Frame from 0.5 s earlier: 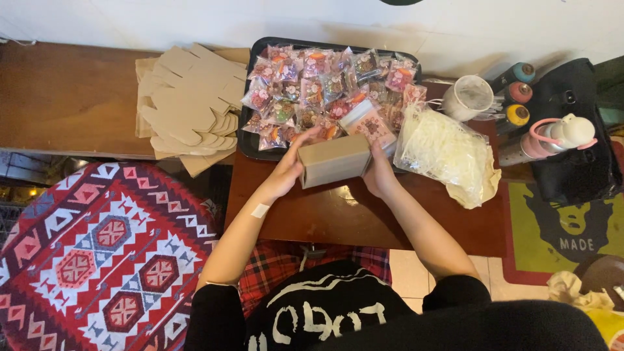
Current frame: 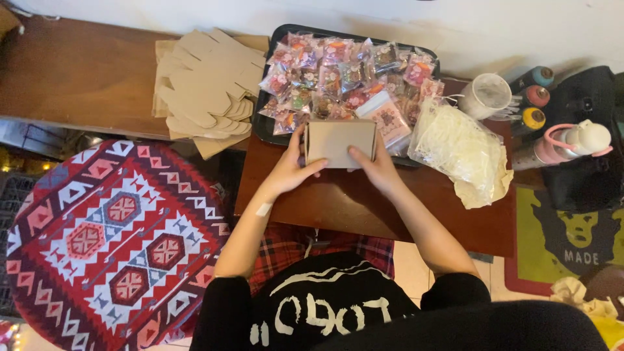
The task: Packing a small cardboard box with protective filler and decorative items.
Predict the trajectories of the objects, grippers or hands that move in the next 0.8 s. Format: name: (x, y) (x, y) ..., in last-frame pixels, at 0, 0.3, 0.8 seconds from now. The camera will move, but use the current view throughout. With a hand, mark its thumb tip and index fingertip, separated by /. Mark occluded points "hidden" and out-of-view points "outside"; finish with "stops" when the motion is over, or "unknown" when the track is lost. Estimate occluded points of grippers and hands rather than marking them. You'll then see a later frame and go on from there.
small brown cardboard box: (339, 143) (307, 159) (289, 157)
left hand: (324, 164)/(305, 125) (301, 186)/(272, 134) (286, 181)/(261, 139)
right hand: (353, 147)/(360, 125) (321, 188)/(337, 132) (300, 187)/(300, 142)

